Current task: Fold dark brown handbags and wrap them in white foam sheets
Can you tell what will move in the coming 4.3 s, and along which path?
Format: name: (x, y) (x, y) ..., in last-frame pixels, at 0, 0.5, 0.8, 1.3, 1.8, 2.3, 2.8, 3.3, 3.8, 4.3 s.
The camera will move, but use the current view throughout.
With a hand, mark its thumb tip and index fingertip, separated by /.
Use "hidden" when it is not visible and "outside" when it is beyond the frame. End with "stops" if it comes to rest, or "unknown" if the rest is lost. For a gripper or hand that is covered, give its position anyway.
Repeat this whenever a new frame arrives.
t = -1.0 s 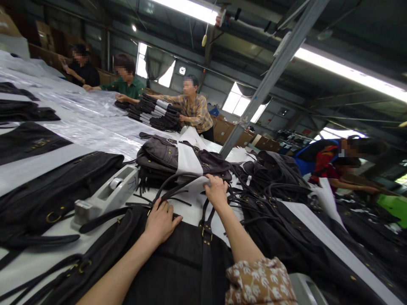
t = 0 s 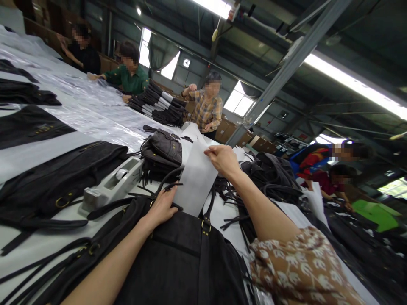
dark brown handbag: (178, 258) (178, 258) (178, 258) (178, 258) (178, 258) outside outside outside stops
white foam sheet: (197, 178) (197, 178) (172, 265) (164, 295) (170, 286) outside outside outside outside outside
left hand: (176, 206)/(179, 183) (173, 206)/(178, 199) (178, 206)/(180, 207) (181, 215)/(180, 212) outside outside outside outside outside outside
right hand: (207, 152)/(208, 157) (209, 150)/(211, 157) outside outside outside outside outside outside unknown

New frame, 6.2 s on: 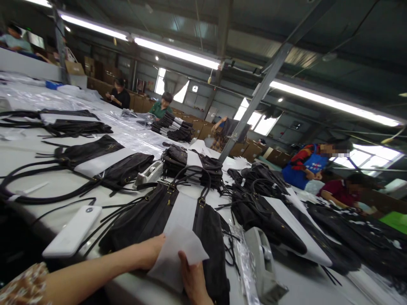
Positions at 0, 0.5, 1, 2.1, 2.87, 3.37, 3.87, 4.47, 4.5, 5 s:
white foam sheet: (177, 241) (178, 241) (176, 237) (178, 230) (180, 224) (177, 232) stops
piece of clear tape: hidden hidden hidden hidden hidden hidden hidden (281, 295) (283, 296) outside
right hand: (183, 251)/(182, 241) (182, 246)/(180, 255) (182, 238)/(182, 249) (173, 234)/(178, 220) (171, 239)/(170, 225) (186, 223)/(187, 212) unknown

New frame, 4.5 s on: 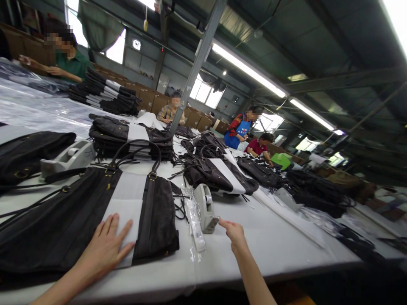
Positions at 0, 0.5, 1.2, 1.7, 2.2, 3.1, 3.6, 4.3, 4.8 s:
piece of clear tape: (216, 220) (216, 229) (190, 228) (124, 196) hidden hidden hidden hidden hidden
piece of clear tape: hidden hidden hidden hidden hidden hidden hidden (219, 223) (217, 239)
left hand: (131, 241)/(132, 221) (131, 241)/(132, 221) (133, 240)/(131, 219) (132, 237)/(131, 214) (129, 237)/(131, 212) (133, 240)/(133, 220) stops
right hand: (219, 219)/(220, 223) (215, 225)/(215, 233) (191, 225)/(191, 231) (129, 194)/(126, 199) unknown

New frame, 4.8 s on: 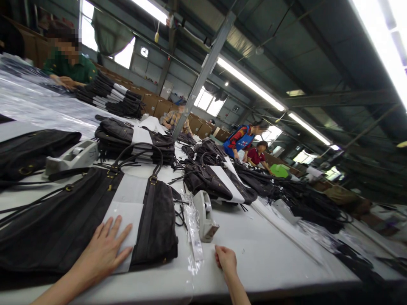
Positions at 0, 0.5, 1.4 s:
piece of clear tape: (215, 248) (172, 236) (134, 191)
right hand: (215, 240)/(216, 249) (172, 232)/(172, 238) (135, 190)/(141, 186)

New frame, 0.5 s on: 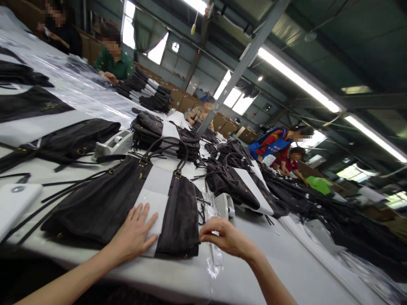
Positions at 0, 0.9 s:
piece of clear tape: (200, 240) (160, 184)
right hand: (201, 236)/(200, 241) (161, 183)/(166, 180)

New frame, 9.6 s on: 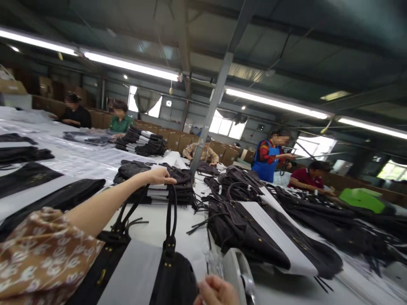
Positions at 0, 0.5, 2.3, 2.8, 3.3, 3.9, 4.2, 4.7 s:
dark brown handbag: hidden hidden (127, 250) (132, 248) (135, 248) (136, 255) (137, 261) (128, 273)
white foam sheet: hidden (138, 254) (138, 254) (138, 254) (138, 254) (138, 254) (139, 258) (136, 270)
small white foam strip: (224, 243) (154, 205) (159, 180) (164, 180) (160, 178) (169, 179) (161, 196) (160, 199)

